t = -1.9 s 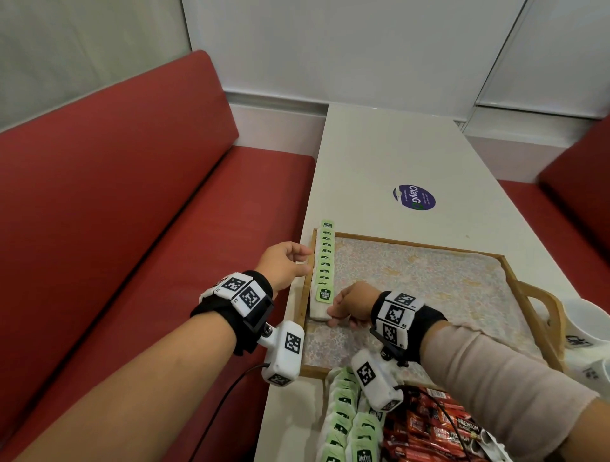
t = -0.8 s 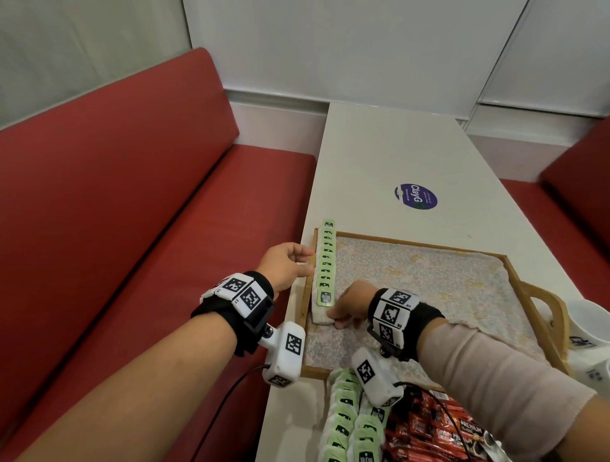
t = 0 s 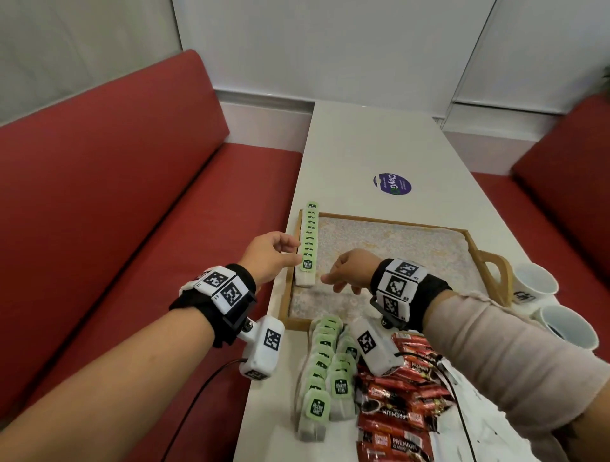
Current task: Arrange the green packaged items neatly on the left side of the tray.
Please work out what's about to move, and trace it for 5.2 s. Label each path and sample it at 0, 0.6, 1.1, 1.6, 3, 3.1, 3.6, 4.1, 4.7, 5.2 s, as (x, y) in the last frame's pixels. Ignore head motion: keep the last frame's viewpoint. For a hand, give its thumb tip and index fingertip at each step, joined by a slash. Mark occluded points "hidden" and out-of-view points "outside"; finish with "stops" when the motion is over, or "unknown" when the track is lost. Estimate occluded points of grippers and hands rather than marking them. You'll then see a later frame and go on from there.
green-tagged tea bag: hidden hidden hidden hidden hidden hidden hidden hidden (299, 245) (305, 284)
small stack of green-tagged tea bags: (315, 413) (315, 413) (313, 415) (313, 394) (275, 249) (275, 247) (281, 239) (279, 236) (286, 234) (279, 232)
left hand: (301, 258)/(299, 245) (311, 354)/(310, 342) (316, 395)/(307, 363) (312, 397)/(308, 386) (282, 252)/(285, 249) (281, 248)/(285, 245) (286, 241)/(289, 236) (282, 239)/(290, 241) (298, 243)/(303, 243) (280, 233)/(288, 236)
right hand: (319, 278)/(333, 282) (319, 390)/(323, 361) (312, 419)/(316, 364) (318, 395)/(319, 384) (323, 272)/(327, 278) (321, 278)/(324, 283) (316, 283)/(316, 287) (312, 281)/(316, 285) (306, 250)/(310, 254) (313, 291)/(316, 293)

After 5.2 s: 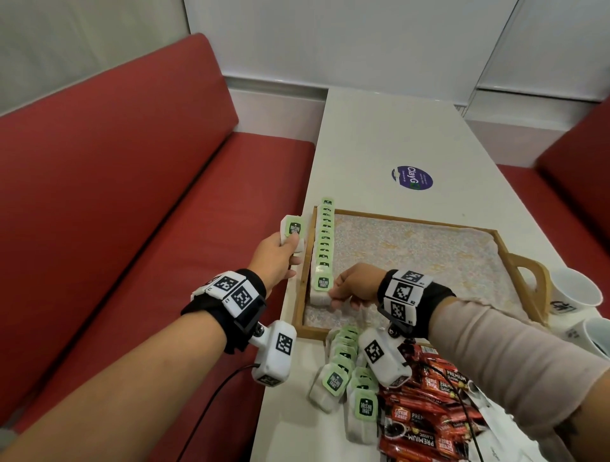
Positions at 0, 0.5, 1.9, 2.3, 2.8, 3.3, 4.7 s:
small stack of green-tagged tea bags: (294, 231) (295, 235) (323, 299) (323, 298) (321, 298) (325, 302) hidden
green-tagged tea bag: (331, 386) (331, 386) (331, 386) (331, 386) (331, 386) (331, 386) (325, 300)
left hand: (295, 233)/(303, 236) (297, 235)/(300, 241) (315, 290)/(308, 282) (317, 301)/(311, 293) (319, 304)/(313, 293) (332, 365)/(326, 349) (319, 307)/(312, 292)
right hand: (330, 296)/(333, 298) (333, 294)/(333, 299) (329, 303)/(332, 304) (331, 301)/(336, 302) (329, 300)/(336, 305) (344, 311)/(357, 317) (324, 310)/(330, 305)

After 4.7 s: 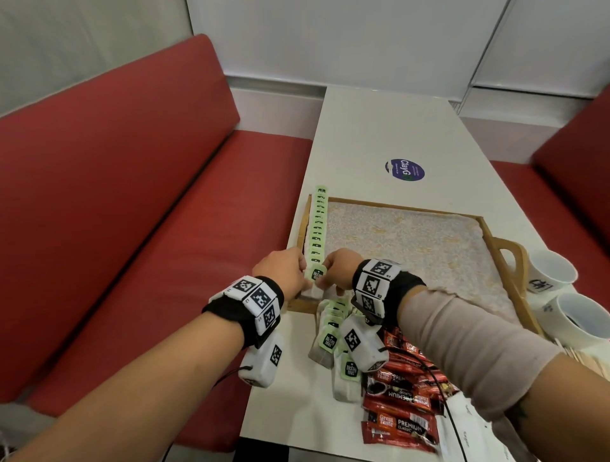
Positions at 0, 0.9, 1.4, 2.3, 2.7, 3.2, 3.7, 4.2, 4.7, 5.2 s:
bunch of green-tagged tea bags: (329, 332) (329, 332) (329, 332) (328, 329) (326, 328) (320, 292) (325, 259) (315, 250) (309, 219) (304, 184)
green-tagged tea bag: hidden hidden hidden hidden hidden hidden hidden hidden (339, 221) (346, 188)
left hand: (311, 282)/(304, 268) (308, 290)/(311, 281) (314, 290)/(314, 279) (323, 342)/(312, 311) (321, 327)/(311, 306) (333, 313)/(323, 268) (333, 278)/(340, 263) (331, 260)/(337, 247) (315, 213)/(320, 207) (312, 182)/(314, 180)
right hand: (315, 285)/(320, 281) (320, 293)/(334, 287) (330, 285)/(334, 280) (333, 324)/(331, 308) (329, 331)/(332, 317) (321, 303)/(323, 289) (323, 260)/(323, 238) (320, 254)/(334, 253) (343, 208)/(351, 215) (353, 183)/(355, 184)

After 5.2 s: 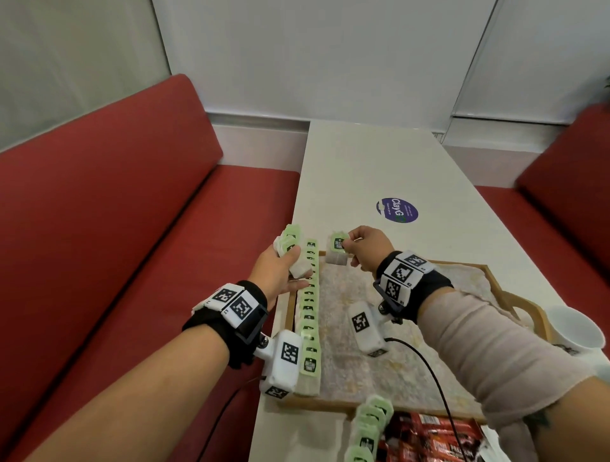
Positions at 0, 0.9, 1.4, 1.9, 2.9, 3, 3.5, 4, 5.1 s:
bunch of green-tagged tea bags: (291, 249) (300, 247) (301, 247) (305, 244) (301, 240) (300, 240) (300, 242) (305, 242) (305, 237)
green-tagged tea bag: (337, 248) (326, 252) (326, 252) (328, 244) stops
green-tagged tea bag: hidden hidden hidden hidden hidden hidden hidden (314, 244) (329, 248)
left hand: (299, 246)/(302, 241) (305, 243)/(310, 240) (312, 244)/(314, 243) (319, 245)/(317, 243) (312, 238)/(311, 236) (312, 238)/(312, 236) (307, 253)/(313, 242) (318, 251)/(318, 242) (311, 238)/(315, 236)
right hand: (345, 242)/(348, 244) (337, 252)/(333, 245) (327, 241)/(336, 240) (319, 254)/(325, 259) (329, 264)/(334, 266) (328, 265)/(332, 268) (328, 243)/(330, 248) (322, 251)/(325, 252) (327, 251)/(327, 252)

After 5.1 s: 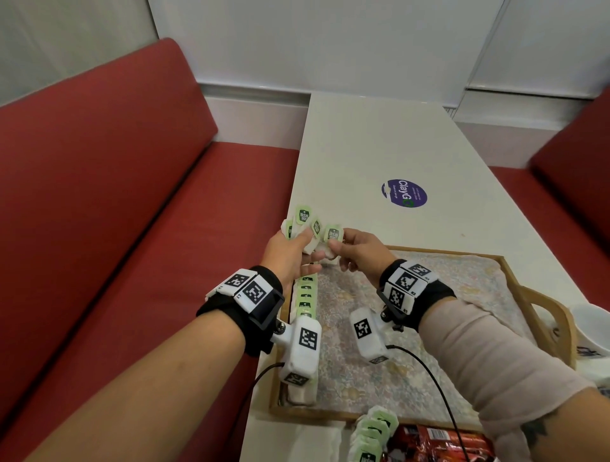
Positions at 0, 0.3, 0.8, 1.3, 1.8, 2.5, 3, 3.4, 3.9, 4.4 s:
bunch of green-tagged tea bags: (303, 226) (304, 225) (306, 225) (298, 222) (297, 223) (302, 223) (294, 222) (291, 224) (291, 224) (302, 232)
green-tagged tea bag: (331, 240) (336, 237) (337, 231) (328, 263) (328, 258) (328, 252) (328, 252) (328, 252) (328, 252) hidden
green-tagged tea bag: hidden hidden hidden hidden hidden (328, 228) (329, 264) (324, 265) (331, 269) (331, 269)
left hand: (310, 228)/(314, 225) (308, 230)/(315, 227) (310, 236)/(315, 223) (303, 228)/(306, 219) (304, 230)/(307, 220) (315, 225)/(320, 218) (298, 223)/(305, 218) (296, 226)/(302, 221) (292, 232)/(302, 225) (311, 232)/(318, 227)
right hand: (328, 242)/(329, 243) (333, 234)/(334, 241) (330, 226)/(335, 235) (330, 260)/(334, 264) (324, 261)/(339, 256) (333, 220)/(339, 225) (336, 256)/(340, 261) (329, 260)/(336, 262) (332, 242)/(342, 244) (326, 231)/(335, 240)

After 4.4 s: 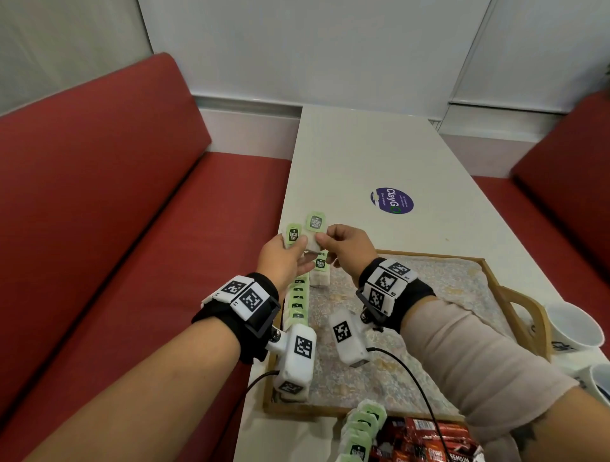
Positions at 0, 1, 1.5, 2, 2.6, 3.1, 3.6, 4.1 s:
bunch of green-tagged tea bags: (294, 236) (296, 237) (299, 239) (283, 237) (291, 236) (307, 239) (307, 240) (317, 243)
green-tagged tea bag: (314, 230) (328, 228) (328, 226) (320, 270) (319, 276) stops
left hand: (303, 236)/(309, 231) (314, 240)/(315, 233) (316, 245)/(319, 238) (287, 235)/(294, 232) (292, 234)/(300, 237) (308, 239)/(300, 237) (318, 245)/(317, 245) (323, 250)/(317, 244)
right hand: (317, 235)/(325, 243) (326, 239)/(335, 247) (327, 236)/(334, 244) (324, 277)/(331, 279) (318, 287)/(331, 286) (309, 244)/(313, 255) (321, 235)/(321, 241) (323, 252)/(328, 256)

